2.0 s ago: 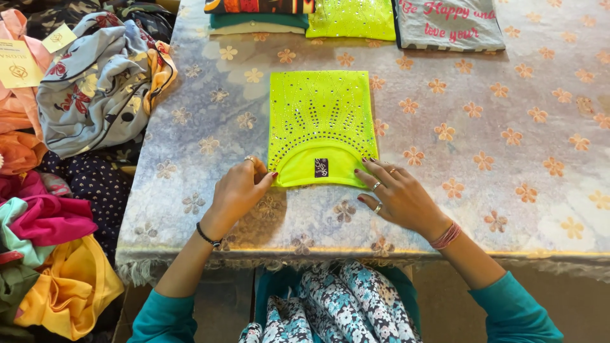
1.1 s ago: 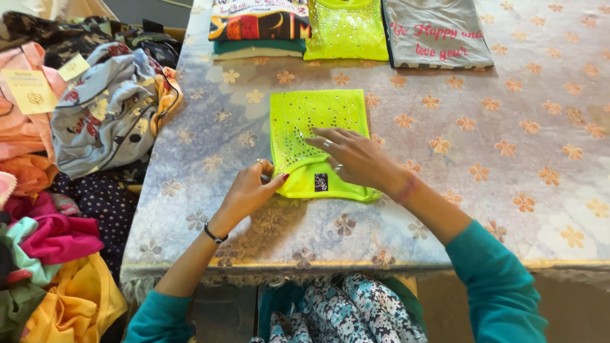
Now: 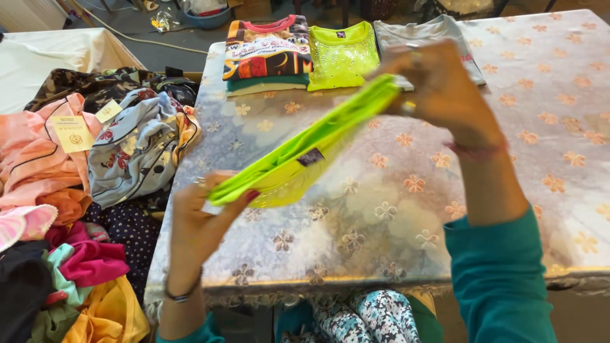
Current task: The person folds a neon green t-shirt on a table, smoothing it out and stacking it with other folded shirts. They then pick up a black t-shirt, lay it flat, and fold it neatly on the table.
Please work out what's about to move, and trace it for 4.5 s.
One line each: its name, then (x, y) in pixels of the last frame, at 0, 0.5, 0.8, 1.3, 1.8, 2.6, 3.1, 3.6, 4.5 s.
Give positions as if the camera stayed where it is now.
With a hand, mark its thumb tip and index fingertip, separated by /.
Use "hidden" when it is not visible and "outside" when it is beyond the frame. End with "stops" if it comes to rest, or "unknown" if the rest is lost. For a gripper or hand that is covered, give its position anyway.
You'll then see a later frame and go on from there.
neon green rhinestone t-shirt: (305, 152) (340, 194) (343, 190) (341, 190) (365, 168) (428, 79) (417, 85) (419, 85) (424, 86)
left hand: (253, 192)/(246, 182) (287, 144)/(288, 148) (285, 149)/(280, 150) (297, 179)/(280, 147) (322, 172)/(324, 138) (401, 72)/(393, 55) (390, 98)/(374, 85) (393, 99)/(376, 83) (394, 87)/(385, 70)
right hand: (371, 109)/(368, 84) (375, 134)/(375, 136) (376, 142)/(376, 138) (371, 168)/(372, 141) (402, 172)/(392, 138) (462, 77)/(461, 61) (453, 98)/(455, 89) (458, 84)/(453, 80) (456, 82)/(456, 70)

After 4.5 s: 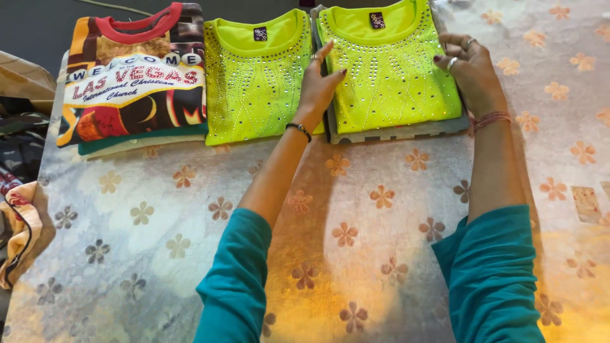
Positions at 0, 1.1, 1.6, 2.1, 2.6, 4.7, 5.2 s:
neon green rhinestone t-shirt: (389, 71) (361, 50) (375, 25) stops
left hand: (345, 71)/(331, 41) (344, 93)/(349, 88) (346, 91)/(345, 74) (360, 92)/(363, 79) (367, 85)/(370, 77) outside outside
right hand: (438, 60)/(440, 38) (454, 75)/(450, 62) (449, 91)/(449, 72) (445, 88)/(450, 73) (422, 95)/(434, 64) unknown

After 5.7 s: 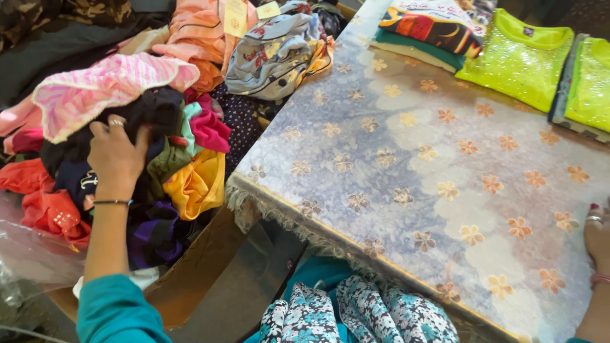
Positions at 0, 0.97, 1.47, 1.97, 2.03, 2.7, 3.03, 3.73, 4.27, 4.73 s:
black t-shirt with red lettering: (132, 122) (356, 145) (367, 150) (429, 152) (429, 152) (486, 94) (557, 72) (425, 149) (430, 150) (422, 139)
left hand: (146, 131)/(120, 123) (486, 180)/(488, 169) (464, 191)/(484, 165) (419, 135)/(411, 127) (412, 116)/(406, 110) outside outside (425, 156)/(424, 123) (438, 268)/(455, 266) (440, 224)/(442, 212)

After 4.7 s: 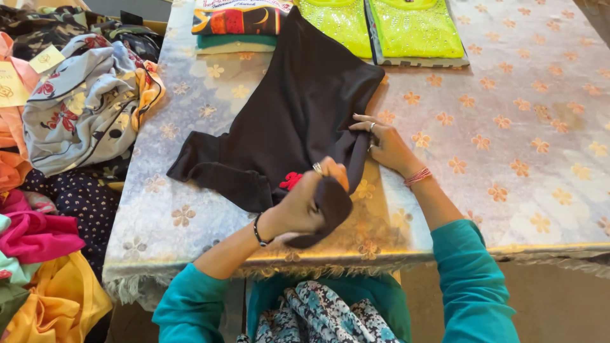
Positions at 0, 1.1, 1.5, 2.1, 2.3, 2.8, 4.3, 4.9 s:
black t-shirt with red lettering: (295, 129) (303, 281) (331, 127) (329, 123) (332, 119) (334, 158) (321, 166) (324, 148)
left hand: (342, 205)/(338, 193) (175, 130)/(161, 108) (273, 74)/(241, 46) (253, 192)/(240, 164) (232, 195)/(242, 175) (215, 197)/(221, 179) (236, 55)/(226, 54) (288, 137)/(285, 105)
right hand: (375, 145)/(351, 131) (563, 128)/(568, 117) (415, 89)/(447, 66) (405, 208)/(417, 168) (430, 217)/(428, 197) (479, 191)/(475, 181) (435, 70)/(444, 68) (372, 128)/(377, 102)

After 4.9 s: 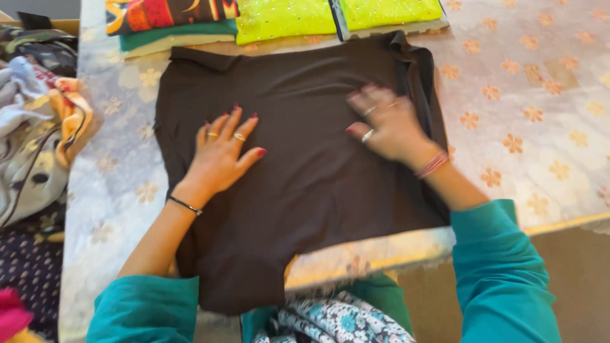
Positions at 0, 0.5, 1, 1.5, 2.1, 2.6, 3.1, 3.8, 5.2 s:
black t-shirt with red lettering: (305, 157) (309, 173) (310, 175) (312, 186) (314, 190) (321, 203) (313, 179) (313, 157) (310, 172)
left hand: (262, 154)/(251, 117) (192, 238)/(165, 250) (189, 297)/(168, 293) outside/(208, 333) outside/(203, 330) outside (173, 238)/(172, 228) (194, 242)/(180, 238) (198, 127)/(186, 113)
right hand: (356, 129)/(357, 97) (462, 172)/(474, 155) (476, 195)/(492, 187) (495, 230)/(489, 221) (525, 232)/(506, 220) (505, 260)/(501, 236) (513, 186)/(507, 178) (460, 147)/(450, 132) (437, 70)/(434, 66)

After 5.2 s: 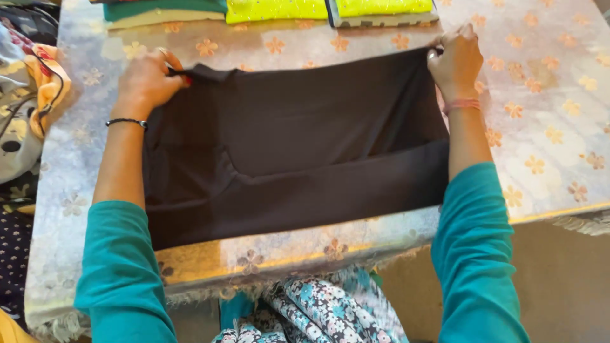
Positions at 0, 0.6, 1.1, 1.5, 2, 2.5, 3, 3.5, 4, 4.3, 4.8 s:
black t-shirt with red lettering: (300, 148) (303, 133) (298, 133) (304, 134) (307, 133) (301, 135) (299, 134) (304, 150) (302, 149) (300, 152) (295, 154)
left hand: (189, 91)/(178, 76) (179, 65)/(145, 53) (161, 74)/(140, 73) (278, 109)/(254, 82) (256, 101)/(241, 71) (181, 53)/(181, 27) (166, 25)/(160, 14) (187, 148)/(188, 111) (197, 152)/(196, 139) (184, 149)/(195, 139) (110, 90)/(130, 103)
right hand: (433, 52)/(431, 48) (430, 61)/(442, 67) (430, 73)/(448, 77) (346, 113)/(351, 76) (368, 95)/(374, 63) (407, 64)/(403, 41) (416, 63)/(413, 56) (426, 101)/(423, 98) (436, 102)/(428, 100) (445, 102)/(430, 99) (432, 94)/(429, 84)

